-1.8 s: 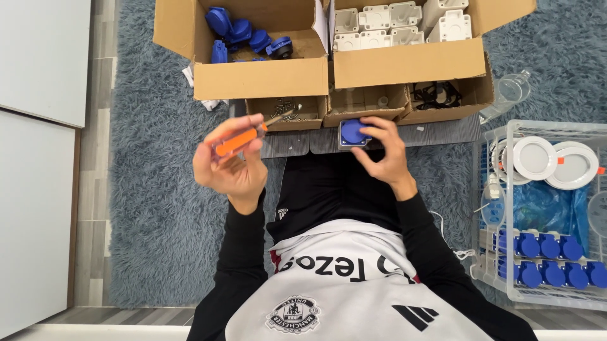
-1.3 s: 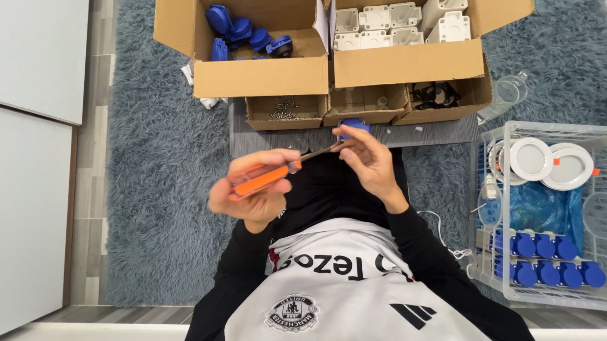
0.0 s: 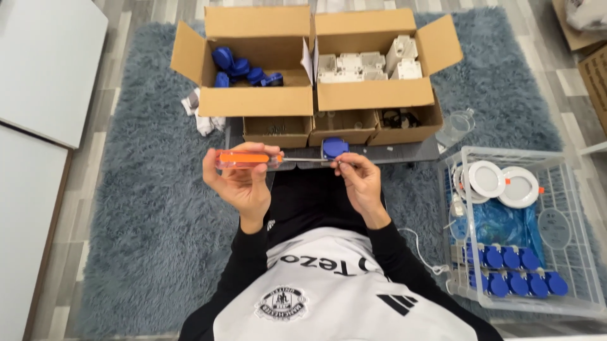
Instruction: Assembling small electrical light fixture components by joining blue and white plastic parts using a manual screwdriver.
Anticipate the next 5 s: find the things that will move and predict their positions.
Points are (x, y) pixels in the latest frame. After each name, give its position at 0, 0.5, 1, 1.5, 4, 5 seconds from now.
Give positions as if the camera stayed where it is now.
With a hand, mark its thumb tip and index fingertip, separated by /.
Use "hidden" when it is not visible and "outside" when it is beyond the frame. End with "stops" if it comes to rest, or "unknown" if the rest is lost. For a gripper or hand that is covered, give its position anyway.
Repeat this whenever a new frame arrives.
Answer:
orange-handled screwdriver: (266, 159) (263, 158) (258, 154) (258, 152) hidden (320, 86)
small metal screw: (336, 161) (339, 161) (339, 163) (338, 167) hidden (318, 131)
left hand: (263, 164)/(206, 145) (261, 163)/(202, 146) (254, 159)/(199, 145) (256, 156)/(196, 136) unknown
right hand: (340, 163)/(340, 155) (343, 160)/(344, 154) (343, 167)/(348, 162) (335, 170)/(343, 159) (321, 155)/(331, 162) (322, 156)/(331, 162)

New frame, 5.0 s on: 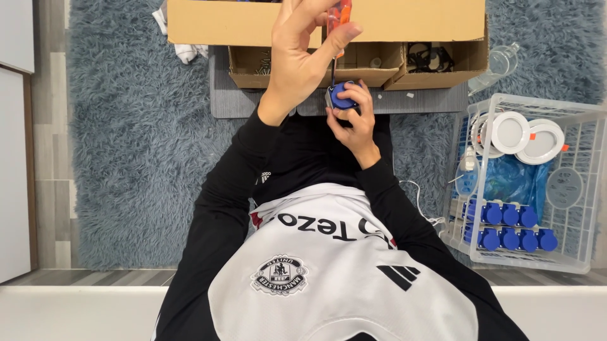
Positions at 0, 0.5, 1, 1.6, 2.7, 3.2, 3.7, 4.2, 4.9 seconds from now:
orange-handled screwdriver: (340, 26) (344, 28) (345, 28) (349, 46) (347, 31) (349, 32) (351, 34) stops
left hand: (357, 33)/outside (358, 34)/outside (352, 30)/outside (349, 33)/(365, 3) (364, 41)/(363, 0) (372, 50)/outside (371, 50)/(366, 3) (362, 45)/(366, 6) (358, 45)/(366, 11)

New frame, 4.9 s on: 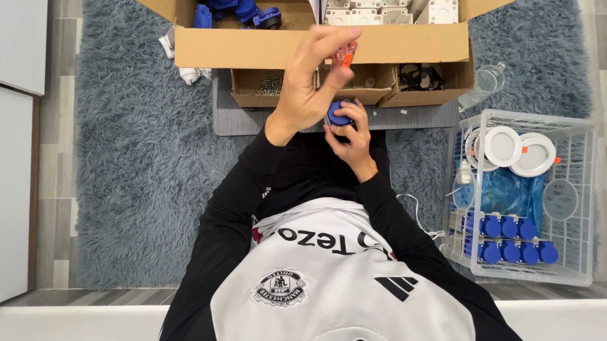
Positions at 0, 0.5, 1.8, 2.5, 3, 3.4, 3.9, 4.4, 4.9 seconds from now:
left hand: (350, 65)/(356, 34) (358, 70)/(356, 35) (347, 59)/(353, 26) (354, 59)/(354, 27) (356, 65)/(361, 33) (365, 79)/(362, 38) (359, 72)/(358, 33) (360, 73)/(358, 31) (367, 85)/(358, 36)

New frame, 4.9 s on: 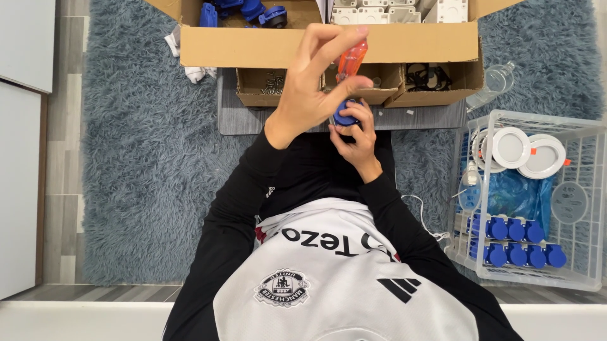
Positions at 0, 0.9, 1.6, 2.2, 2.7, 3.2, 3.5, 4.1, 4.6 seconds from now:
orange-handled screwdriver: (351, 61) (336, 66) (335, 198) (344, 198) stops
blue and white socket assembly: (345, 114) (345, 113) (348, 113) (346, 154) (338, 162) (338, 168) (338, 162) stops
left hand: (372, 84)/(364, 35) (348, 92)/(339, 31) (330, 193)/(344, 197) (315, 166)/(326, 154) (328, 168)/(330, 139) (325, 166)/(336, 148) (332, 182)/(335, 154) (326, 166)/(330, 143) (335, 180)/(333, 150)
right hand: (331, 126)/(342, 135) (332, 126)/(342, 133) (329, 125)/(360, 104) (337, 167)/(360, 139) (339, 180)/(353, 142) (337, 184)/(343, 153) (348, 173)/(348, 142) (336, 185)/(341, 151) (351, 166)/(346, 139)

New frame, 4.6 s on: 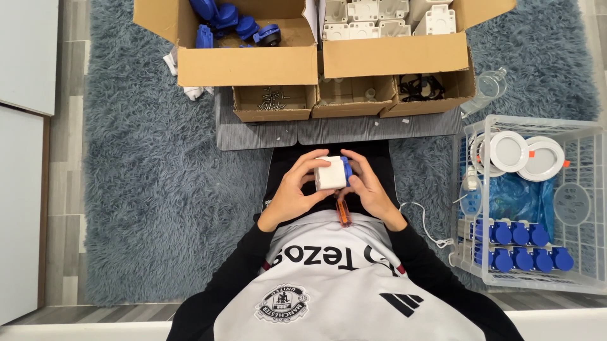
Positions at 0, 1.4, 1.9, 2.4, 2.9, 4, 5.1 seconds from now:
blue and white socket assembly: (333, 173) (332, 175) (333, 179) (341, 177) (337, 176) (346, 175) (560, 223)
left hand: (333, 191)/(330, 161) (333, 195)/(326, 155) (333, 192)/(332, 161) (338, 196)/(333, 152) (337, 199)/(332, 156) (345, 195)/(343, 165) (338, 199)/(341, 186)
right hand: (349, 176)/(343, 150) (337, 187)/(340, 157) (338, 193)/(339, 155) (340, 189)/(345, 158) (342, 195)/(347, 150) (349, 181)/(344, 149) (552, 219)/(567, 211)

